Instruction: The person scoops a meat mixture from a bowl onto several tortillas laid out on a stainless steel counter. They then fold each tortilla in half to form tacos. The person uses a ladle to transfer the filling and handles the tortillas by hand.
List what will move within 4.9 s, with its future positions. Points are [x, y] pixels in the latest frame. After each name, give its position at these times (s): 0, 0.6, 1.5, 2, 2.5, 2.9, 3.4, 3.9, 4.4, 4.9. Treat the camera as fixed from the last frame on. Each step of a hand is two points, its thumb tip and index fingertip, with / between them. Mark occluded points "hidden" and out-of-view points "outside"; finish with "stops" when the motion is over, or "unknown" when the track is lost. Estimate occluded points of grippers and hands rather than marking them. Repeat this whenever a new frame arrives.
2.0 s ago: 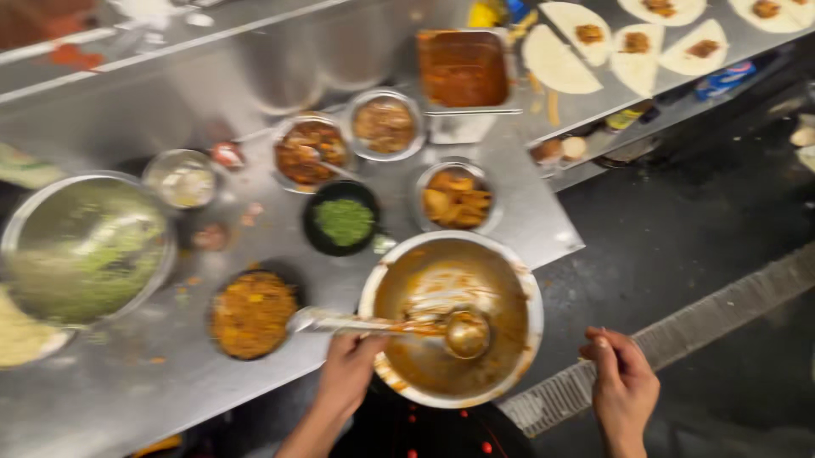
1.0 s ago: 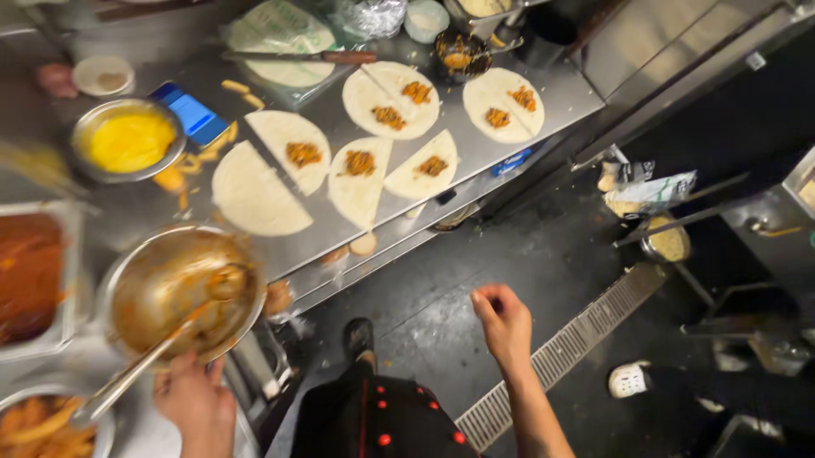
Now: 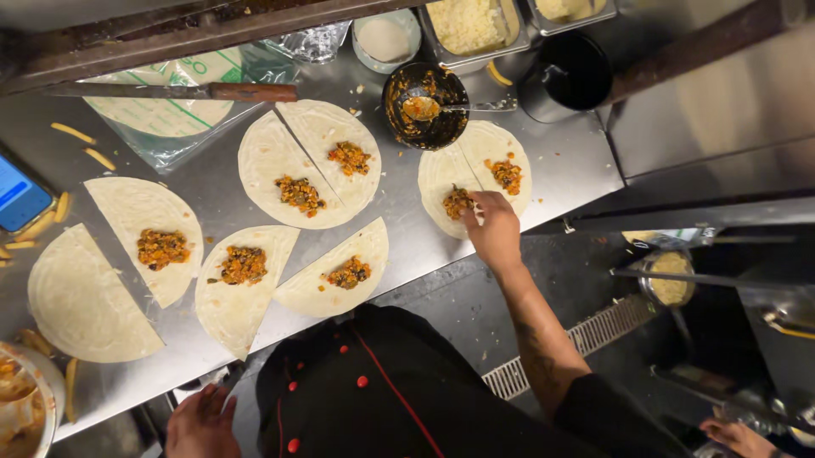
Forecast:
long-handled steel ladle: [13, 417] [13, 417] [13, 417] [13, 417] [13, 417] [13, 417] [13, 417] [13, 417] outside [39, 336]
left hand: [188, 394]/[191, 388] [193, 422]/[197, 415] [161, 438]/[166, 434] [160, 444]/[162, 439] outside/[158, 454] outside/[108, 454] outside outside outside outside
right hand: [469, 212]/[474, 193] [469, 197]/[462, 190] [362, 150]/[367, 132] [324, 177]/[329, 158] [337, 165]/[339, 148] [79, 327]/[55, 314] [253, 258]/[248, 247] [76, 299]/[48, 291] outside [55, 389]/[2, 370]

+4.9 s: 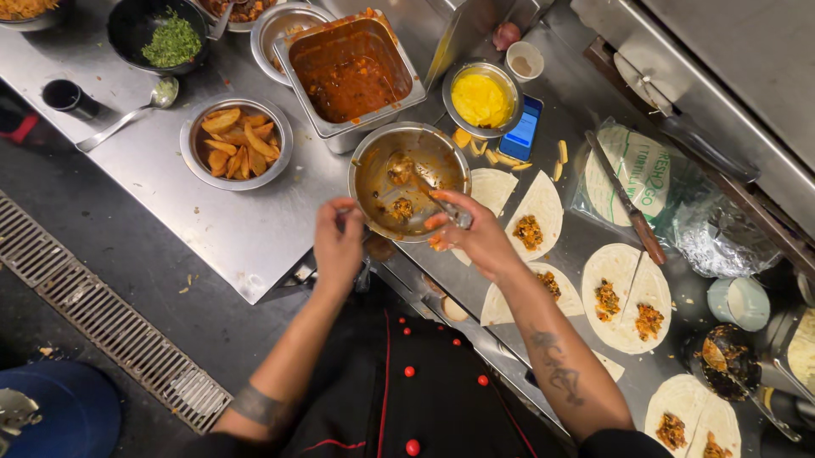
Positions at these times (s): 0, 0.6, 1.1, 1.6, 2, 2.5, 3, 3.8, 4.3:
long-handled steel ladle: [429, 193] [442, 189] [447, 193] [368, 97] [364, 105] [395, 115] [443, 192] [357, 122] [396, 127]
left hand: [358, 205]/[355, 197] [371, 203]/[376, 208] [372, 199]/[375, 201] [334, 132]/[315, 105] [335, 132]/[313, 93] [325, 173]/[319, 150] [350, 216]/[352, 206] [344, 161]/[325, 125] [334, 190]/[328, 168]
right hand: [439, 233]/[432, 197] [478, 232]/[462, 199] [485, 242]/[473, 213] [403, 136]/[395, 118] [397, 129]/[386, 127] [416, 158]/[410, 138] [472, 248]/[462, 219] [389, 153]/[387, 138] [431, 165]/[423, 153]

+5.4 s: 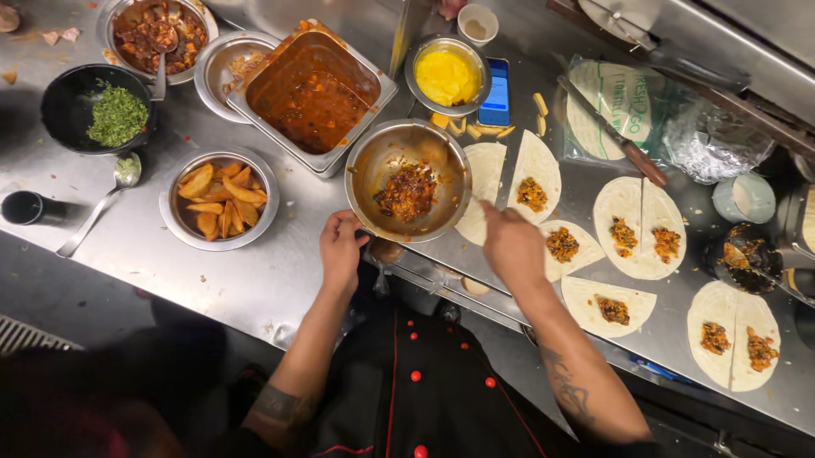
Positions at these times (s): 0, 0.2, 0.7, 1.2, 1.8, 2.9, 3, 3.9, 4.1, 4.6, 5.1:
large steel mixing bowl: [409, 181] [407, 181] [407, 182] [406, 181] [419, 191] [420, 193] [420, 192] [426, 195] [424, 195] [378, 202] [381, 205]
long-handled steel ladle: [458, 188] [436, 218] [441, 198] [440, 212] [453, 193] [465, 202] [447, 229] [417, 250] [411, 246] [482, 247] [493, 232]
left hand: [350, 211]/[360, 208] [355, 208]/[363, 207] [363, 212]/[369, 205] [362, 206]/[369, 207] [374, 209]/[379, 197] [379, 225]/[384, 211] [378, 224]/[383, 211] [388, 229]/[391, 225] [381, 235]/[386, 225] [332, 245]/[332, 238] [336, 248]/[337, 240]
right hand: [491, 230]/[479, 207] [469, 255]/[456, 237] [473, 234]/[458, 213] [494, 241]/[474, 222] [487, 240]/[472, 215] [498, 265]/[491, 237] [486, 278]/[477, 252] [452, 295]/[440, 287] [451, 294]/[440, 281] [503, 301]/[496, 284] [508, 284]/[511, 262]

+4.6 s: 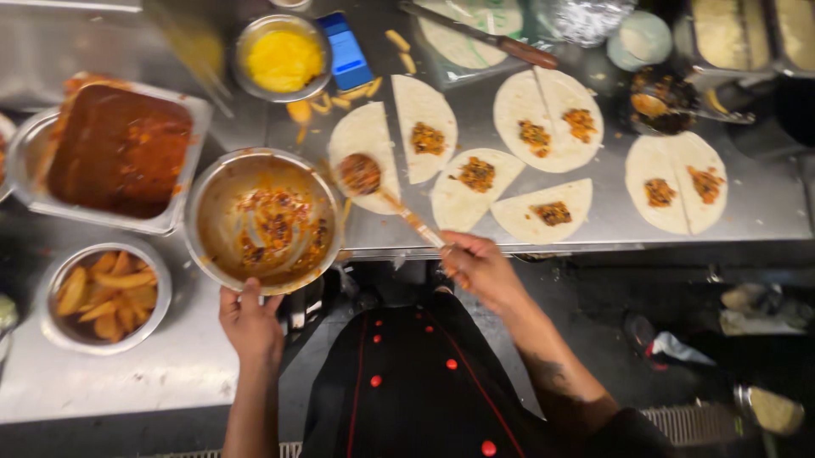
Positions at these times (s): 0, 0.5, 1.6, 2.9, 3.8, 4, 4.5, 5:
large steel mixing bowl: [262, 221] [270, 223] [311, 217] [396, 181] [391, 190] [386, 196] [400, 178] [462, 147]
long-handled steel ladle: [402, 211] [406, 191] [386, 253] [413, 236] [558, 167] [560, 171] [609, 146] [605, 152]
left hand: [252, 280]/[249, 273] [257, 281]/[254, 273] [280, 272]/[284, 256] [358, 231]/[359, 232] [356, 240]/[356, 231] [351, 250]/[353, 242] [365, 228]/[366, 215] [421, 193]/[421, 181]
right hand: [443, 254]/[433, 239] [443, 235]/[436, 212] [444, 268]/[409, 252] [459, 286]/[447, 264] [574, 216]/[576, 198] [574, 218]/[576, 203] [610, 203]/[614, 186] [613, 215]/[613, 198]

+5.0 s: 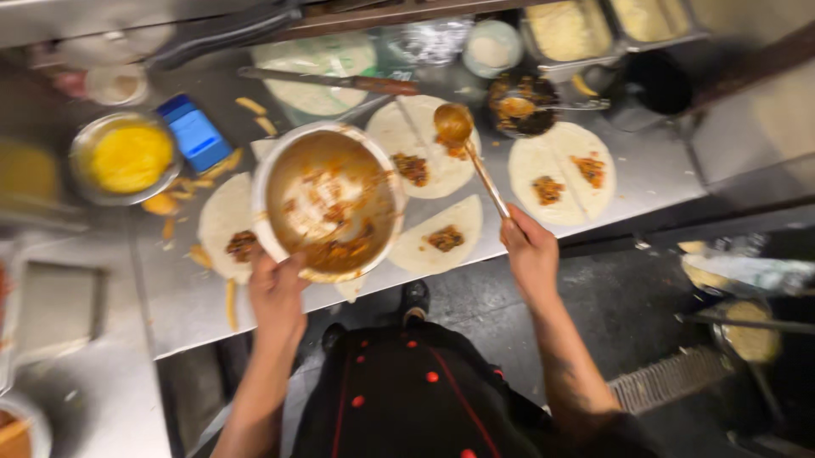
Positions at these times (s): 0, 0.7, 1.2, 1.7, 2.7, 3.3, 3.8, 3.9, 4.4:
large steel mixing bowl: [329, 201] [371, 188] [333, 211] [381, 207] [428, 233] [458, 235] [449, 228] [427, 236] [387, 288]
long-handled steel ladle: [479, 165] [423, 224] [475, 164] [431, 216] [470, 270] [447, 304] [568, 231] [587, 209] [566, 201]
left hand: [297, 258]/[294, 246] [337, 239]/[338, 238] [310, 268]/[311, 257] [349, 268]/[349, 263] [389, 279]/[388, 279] [439, 268]/[427, 278] [419, 283]/[419, 284] [407, 298]/[408, 295] [385, 357]/[391, 356]
right hand: [503, 224]/[499, 208] [484, 262]/[471, 253] [511, 215]/[506, 195] [496, 273]/[485, 248] [534, 319]/[513, 293] [504, 373]/[493, 340] [625, 299]/[608, 277] [630, 275]/[623, 252] [613, 245]/[608, 228]

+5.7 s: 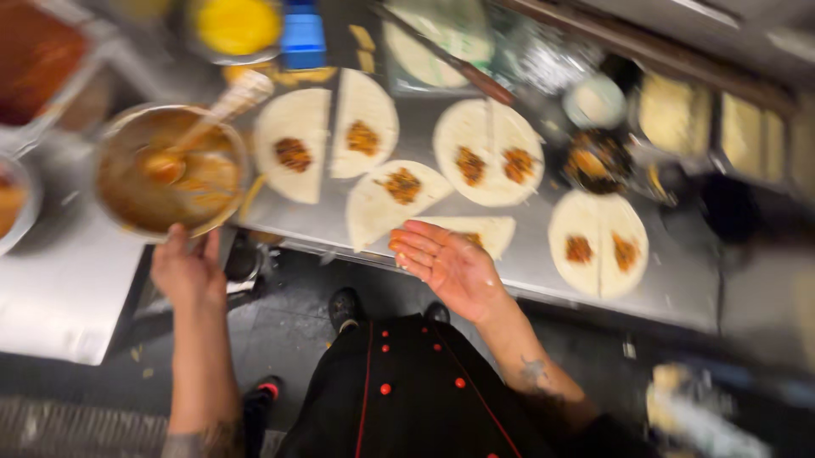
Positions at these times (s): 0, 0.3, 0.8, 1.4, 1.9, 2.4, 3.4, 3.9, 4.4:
left hand: [173, 221]/[172, 215] [326, 234]/[338, 224] [527, 395]/[532, 391] outside outside outside outside outside outside
right hand: [445, 235]/[410, 227] [500, 336]/[518, 311] outside outside outside outside outside outside outside

